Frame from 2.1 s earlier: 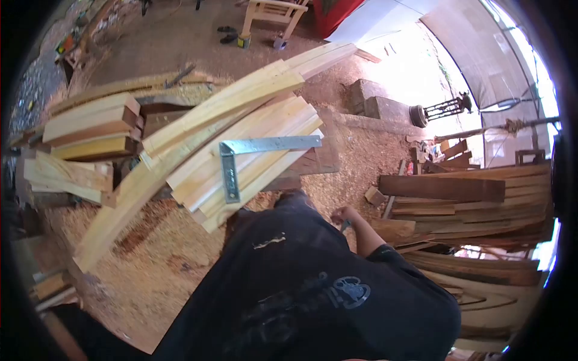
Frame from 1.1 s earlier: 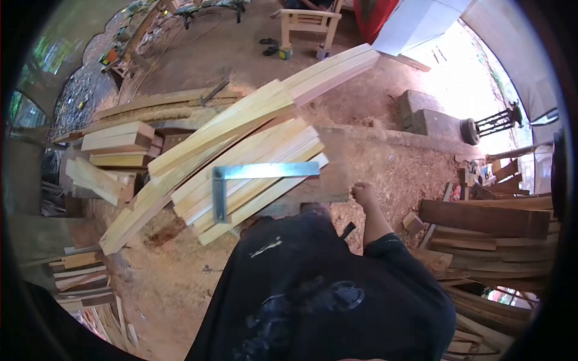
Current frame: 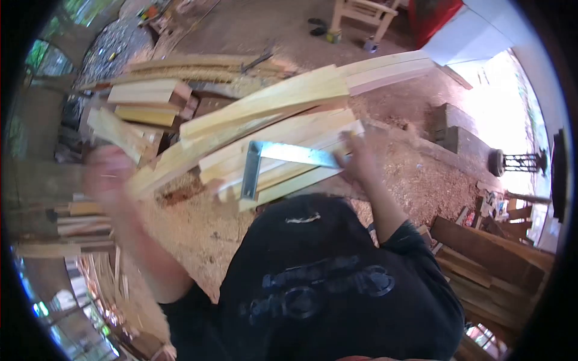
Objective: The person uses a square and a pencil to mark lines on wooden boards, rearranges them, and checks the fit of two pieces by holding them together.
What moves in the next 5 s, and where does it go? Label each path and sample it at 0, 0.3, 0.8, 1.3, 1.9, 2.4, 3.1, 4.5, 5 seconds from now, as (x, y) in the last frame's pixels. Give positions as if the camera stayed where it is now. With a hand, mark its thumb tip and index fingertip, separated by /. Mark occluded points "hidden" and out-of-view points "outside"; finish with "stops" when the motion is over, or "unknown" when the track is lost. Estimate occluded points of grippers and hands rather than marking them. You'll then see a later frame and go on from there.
left hand: (115, 165)/(115, 152) (260, 191)/(241, 168) (261, 186)/(242, 163) stops
right hand: (335, 155)/(344, 135) (335, 168)/(331, 147) (337, 162)/(331, 146) stops

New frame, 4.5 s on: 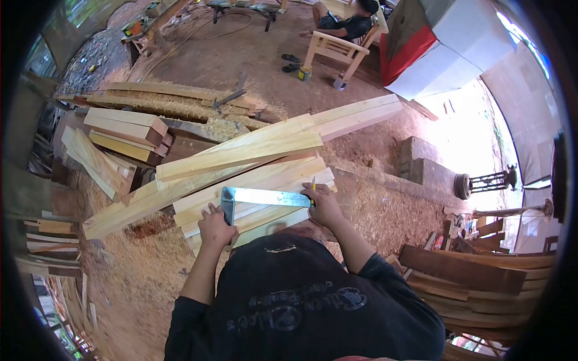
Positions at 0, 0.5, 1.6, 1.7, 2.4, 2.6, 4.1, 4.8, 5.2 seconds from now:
metal try square: (256, 196) (256, 196) (256, 196) (256, 196) (256, 196) (256, 196) (314, 185) (356, 196) (352, 200)
yellow pencil: (313, 184) (314, 183) (334, 198) (336, 199) (334, 207) (338, 204) hidden hidden hidden
left hand: (236, 230)/(218, 209) (235, 230)/(218, 208) (188, 238)/(195, 239) (186, 238)/(195, 239) (199, 246)/(195, 241) (207, 247)/(195, 240) (212, 249)/(205, 248) stops
right hand: (311, 207)/(304, 194) (311, 206)/(304, 193) (329, 205)/(332, 193) (329, 204)/(330, 192) (327, 214)/(331, 200) (333, 208)/(338, 198) (334, 223)/(342, 215) (338, 232)/(346, 228) (333, 234)/(344, 232)

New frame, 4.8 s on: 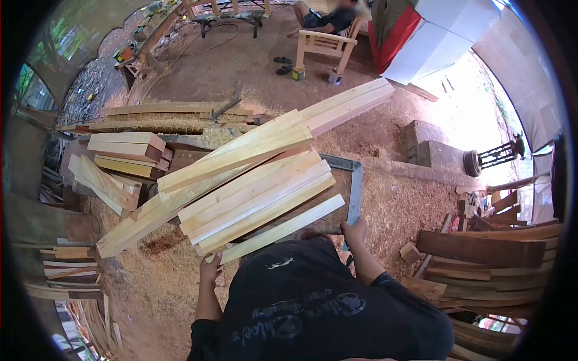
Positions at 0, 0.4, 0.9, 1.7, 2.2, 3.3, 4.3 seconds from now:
metal try square: (356, 185) (352, 189) (342, 224) stops
pale whitish wooden board: (280, 231) (280, 232) (275, 234) (263, 222) (254, 205) stops
left hand: (220, 253)/(213, 254) (219, 253)/(215, 253) (219, 252)/(214, 254) (202, 246)/(196, 243) (201, 230)/(192, 228) (202, 232)/(183, 227) (202, 231)/(185, 227)
right hand: (343, 224)/(351, 219) (338, 227)/(350, 224) (330, 197)/(341, 187) (326, 192)/(344, 177) (312, 174)/(328, 156) stops

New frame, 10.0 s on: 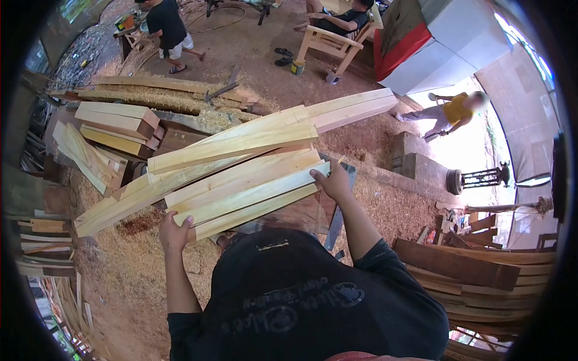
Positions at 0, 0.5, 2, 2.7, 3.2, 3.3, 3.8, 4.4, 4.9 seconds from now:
yellow pencil: (340, 160) (336, 157) (339, 151) (328, 128) (328, 148) (327, 150) (334, 147) (330, 140) (336, 148)
yellowish wooden board: (234, 147) (234, 147) (234, 147) (235, 149) (236, 174) (236, 174) (240, 177) stops
left hand: (190, 219)/(175, 214) (185, 213)/(170, 206) (181, 209)/(165, 202) (165, 160)/(153, 160) (164, 201)/(159, 196) (169, 206)/(164, 199) (173, 212)/(164, 203) (175, 210)/(166, 202) (173, 217)/(168, 212)
right hand: (312, 172)/(326, 162) (310, 170)/(324, 155) (314, 166)/(325, 151) (305, 136)/(314, 132) (308, 163)/(314, 156) (308, 161)/(313, 157) (316, 158)/(320, 157) (311, 150)/(323, 155) (318, 164)/(323, 154)

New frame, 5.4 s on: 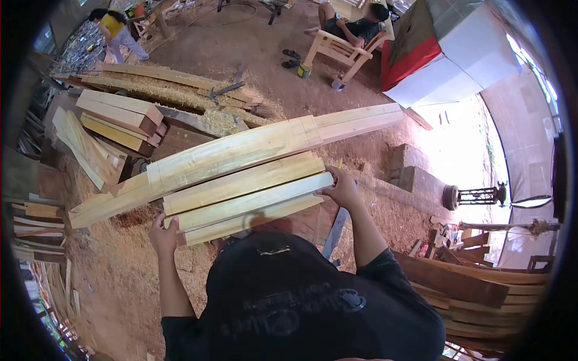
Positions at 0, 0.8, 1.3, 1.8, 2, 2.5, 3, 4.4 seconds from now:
metal try square: (337, 227) (337, 227) (337, 227) (337, 227) (337, 227) (347, 206) (348, 208) (319, 187)
yellow pencil: (340, 162) (337, 163) (328, 158) (331, 163) (331, 164) (350, 218) (350, 231) (343, 212)
pale whitish wooden board: (251, 201) (248, 201) (252, 201) (259, 207) (260, 206) (274, 202) (220, 218) (292, 199)
yellowish wooden board: (245, 184) (245, 184) (247, 185) (254, 192) (255, 191) (274, 187) (221, 202) (291, 186)
left hand: (174, 217)/(164, 213) (183, 222)/(170, 208) (193, 230)/(168, 195) (196, 233)/(189, 203) (198, 233)/(190, 204) (274, 214)/(280, 190) (274, 215)/(280, 193) (288, 177)/(277, 163)
right hand: (318, 193)/(325, 167) (319, 183)/(322, 167) (319, 189)/(320, 155) (321, 196)/(321, 165) (320, 198)/(320, 166) (333, 222)/(352, 210) (337, 230)/(350, 227) (323, 226)/(334, 213)

